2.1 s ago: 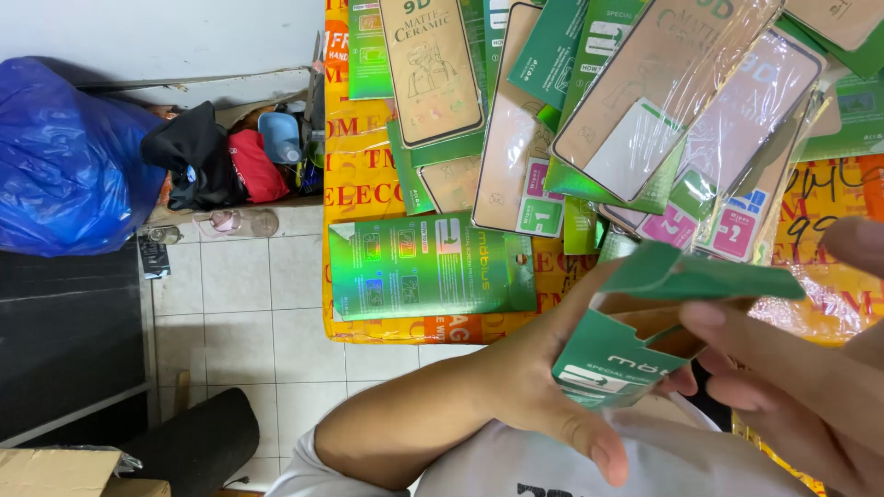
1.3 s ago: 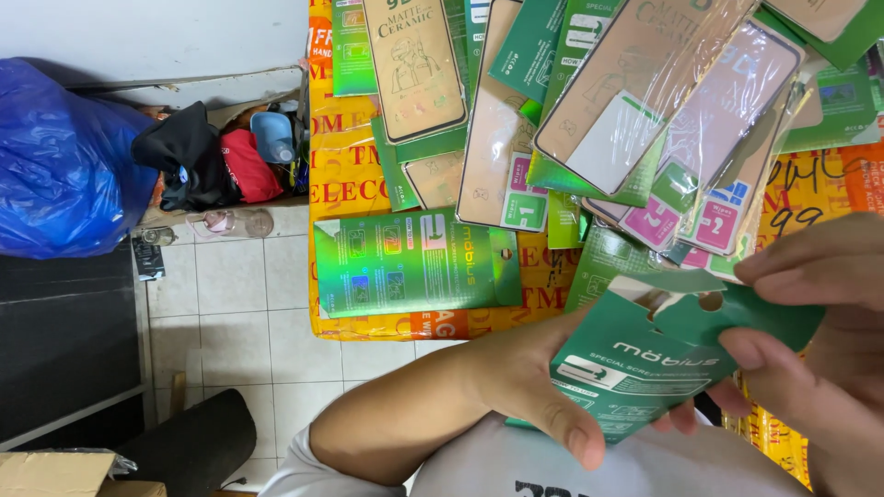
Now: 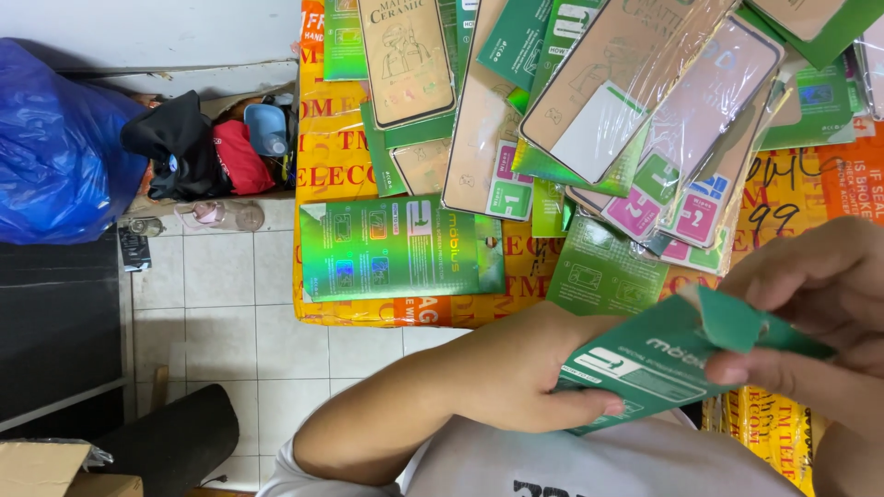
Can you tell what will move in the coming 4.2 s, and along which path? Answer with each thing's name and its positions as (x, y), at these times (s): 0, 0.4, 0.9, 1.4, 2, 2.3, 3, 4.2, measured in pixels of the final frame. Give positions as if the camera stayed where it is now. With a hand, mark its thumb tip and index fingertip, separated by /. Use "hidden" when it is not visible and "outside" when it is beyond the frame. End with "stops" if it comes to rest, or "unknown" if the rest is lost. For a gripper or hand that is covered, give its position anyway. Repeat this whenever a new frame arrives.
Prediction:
dark green Mobius sleeve with torn flap: (663, 362) (540, 260) (385, 240) (332, 273) (395, 248) (401, 241) (378, 221) (378, 221)
holographic green Mobius sleeve: (564, 48) (564, 48) (564, 48) (564, 48) (578, 71) (584, 55) (603, 197) (590, 276)
9D screen protector with white wipe: (624, 69) (624, 69) (624, 69) (624, 69) (630, 88) (631, 89) (633, 256) (816, 346)
left hand: (611, 416)/(649, 354) (499, 330)/(496, 226) (374, 267)/(340, 179) (335, 279)/(281, 224) (417, 227)/(360, 147) (451, 215)/(405, 139) (530, 287)/(483, 169) (431, 239)/(452, 175)
right hand: (716, 361)/(776, 301) (754, 336)/(792, 270) (666, 235)/(687, 165) (719, 143)/(738, 54) (664, 99)/(544, 69) (661, 86)/(554, 72) (649, 341)/(604, 185) (813, 413)/(816, 303)

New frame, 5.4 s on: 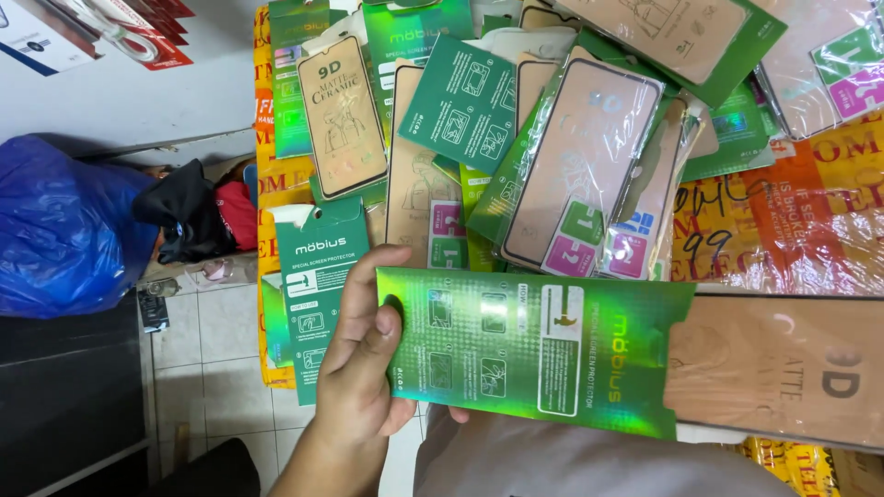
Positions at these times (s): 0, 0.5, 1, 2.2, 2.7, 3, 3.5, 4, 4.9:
holographic green Mobius sleeve: (536, 348) (537, 350) (530, 339) (512, 360) (500, 379) (496, 389) (502, 357) (548, 403) (377, 325)
left hand: (383, 315)/(406, 252) (388, 312)/(414, 256) (393, 336)/(414, 269) (374, 377)/(392, 313) (387, 394)/(393, 337) (387, 411)/(386, 358) (432, 427)/(326, 322) (566, 437)/(601, 402) (386, 397)/(396, 288)

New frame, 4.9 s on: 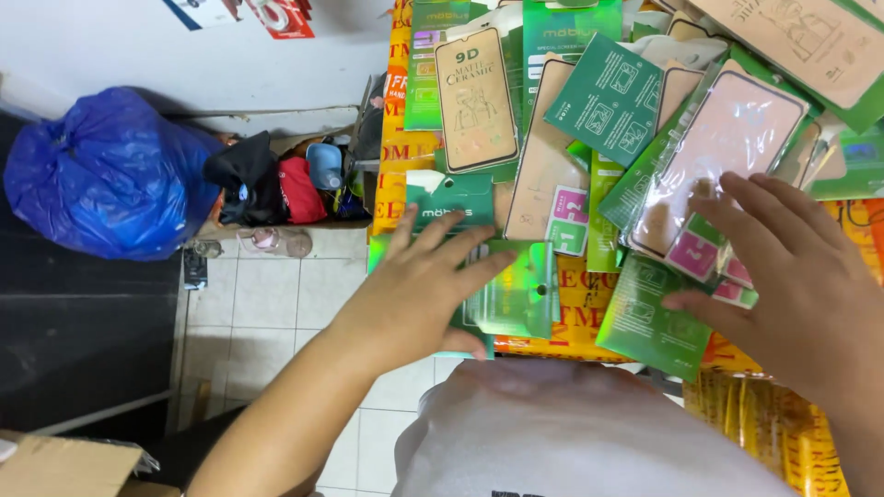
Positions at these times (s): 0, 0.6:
holographic green Mobius sleeve: (490, 287) (438, 273)
9D screen protector with green and pink wipes: (718, 166) (753, 169)
left hand: (480, 360)/(514, 256) (548, 386)/(559, 279)
right hand: (674, 294)/(706, 203) (737, 271)/(734, 218)

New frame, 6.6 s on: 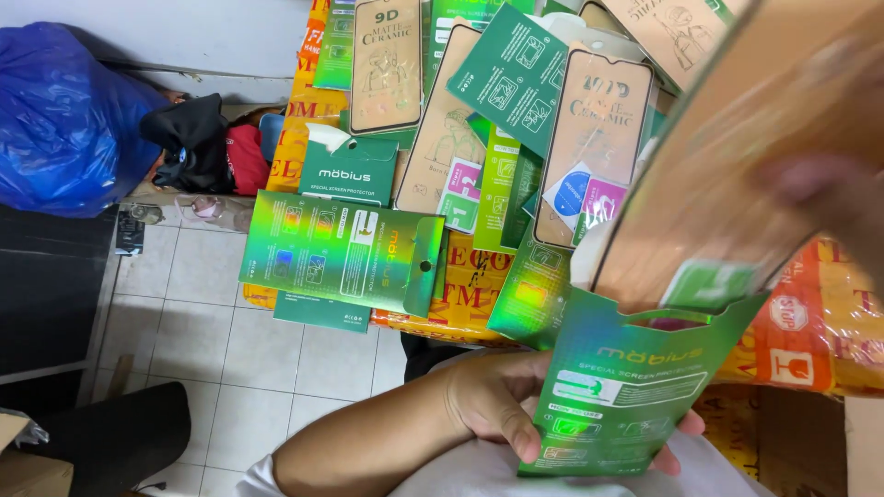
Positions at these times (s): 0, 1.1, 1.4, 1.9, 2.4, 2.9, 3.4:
holographic green Mobius sleeve: (622, 380) (585, 421) (591, 429) (566, 435) (350, 264) (343, 242) (330, 255)
dark green Mobius sleeve: (514, 76) (514, 76) (514, 76) (514, 76) (514, 76) (514, 76) (529, 105)
left hand: (521, 454)/(656, 374) (503, 459)/(641, 401) (499, 463)/(648, 413) (473, 475)/(632, 410) (322, 280)/(326, 203) (306, 250)/(316, 193) (487, 194)/(571, 37)
right hand: (796, 220)/(822, 142) (732, 292)/(718, 247) (677, 353)/(682, 305) (677, 338)/(649, 295) (548, 336)/(551, 254) (495, 369)/(501, 321) (597, 176)/(633, 80)

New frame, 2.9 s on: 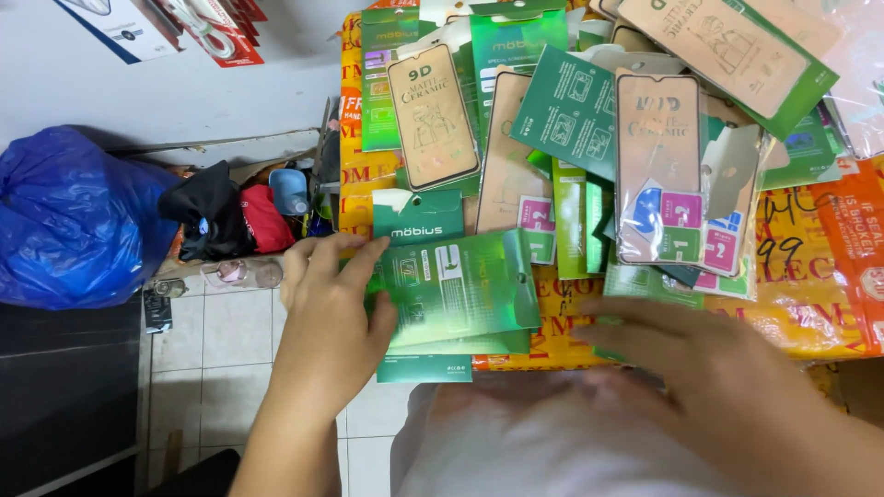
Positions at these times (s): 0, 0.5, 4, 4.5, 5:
dark green Mobius sleeve: (566, 110) (589, 124) (651, 380) (697, 389) (714, 382)
101D screen protector with round blue sticker: (658, 168) (654, 165) hidden hidden (874, 354)
left hand: (382, 297)/(383, 241) (545, 211)/(620, 55) (582, 453)/(583, 359) (598, 454)/(631, 359) (630, 445)/(654, 355)
right hand: (599, 380)/(590, 331) (650, 175)/(670, 81) unknown

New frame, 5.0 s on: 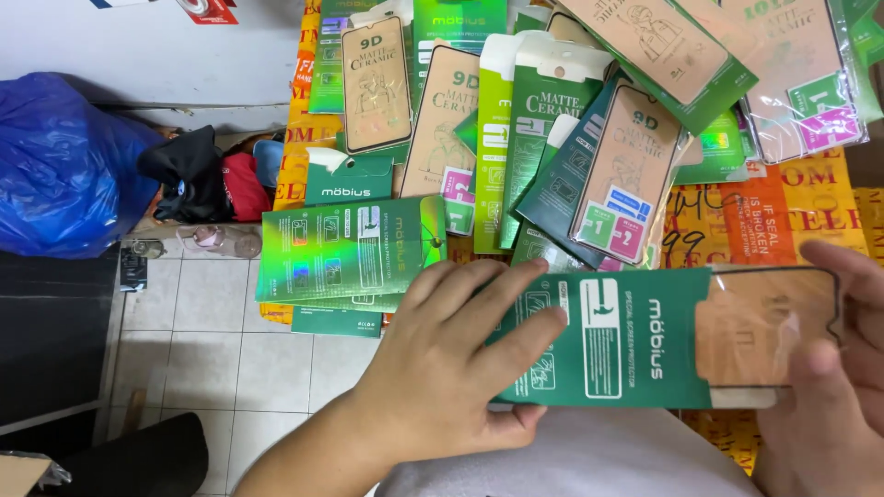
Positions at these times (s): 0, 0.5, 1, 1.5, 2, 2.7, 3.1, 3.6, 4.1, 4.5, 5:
dark green Mobius sleeve: (594, 338) (574, 330) (569, 316) (581, 321) (582, 300) (573, 322) (543, 341) (434, 305) (400, 264) (377, 248) (377, 248)
101D screen protector with round blue sticker: (753, 329) (726, 318) (698, 296) hidden hidden hidden hidden hidden hidden hidden hidden
9D screen protector with blue label and wipes: (628, 173) (628, 173) (628, 173) (628, 173) (628, 173) (628, 173) (628, 173) (628, 173) (628, 173) (594, 151) (655, 180)
dark teal glossy sleeve: (566, 173) (566, 173) (566, 173) (566, 173) (566, 173) (566, 173) (566, 173) (566, 173) (566, 173) (566, 173) (607, 142)
left hand: (532, 402)/(553, 314) (525, 396)/(527, 310) (518, 384)/(503, 297) (525, 383)/(514, 305) (516, 372)/(510, 284) (511, 385)/(516, 313) (473, 401)/(485, 317) (373, 356)/(394, 256) (393, 332)/(397, 227) (529, 332)/(551, 241) (621, 295)/(593, 188)
right hand: (837, 343)/(821, 243) (771, 320)/(818, 269) (743, 338)/(764, 320) (690, 357)/(704, 303) (789, 292)/(777, 260) (649, 320)/(697, 249) (627, 338)/(620, 293) (614, 319)/(617, 256) (656, 296)/(670, 229) (600, 276)/(612, 209) (656, 250)/(677, 139)

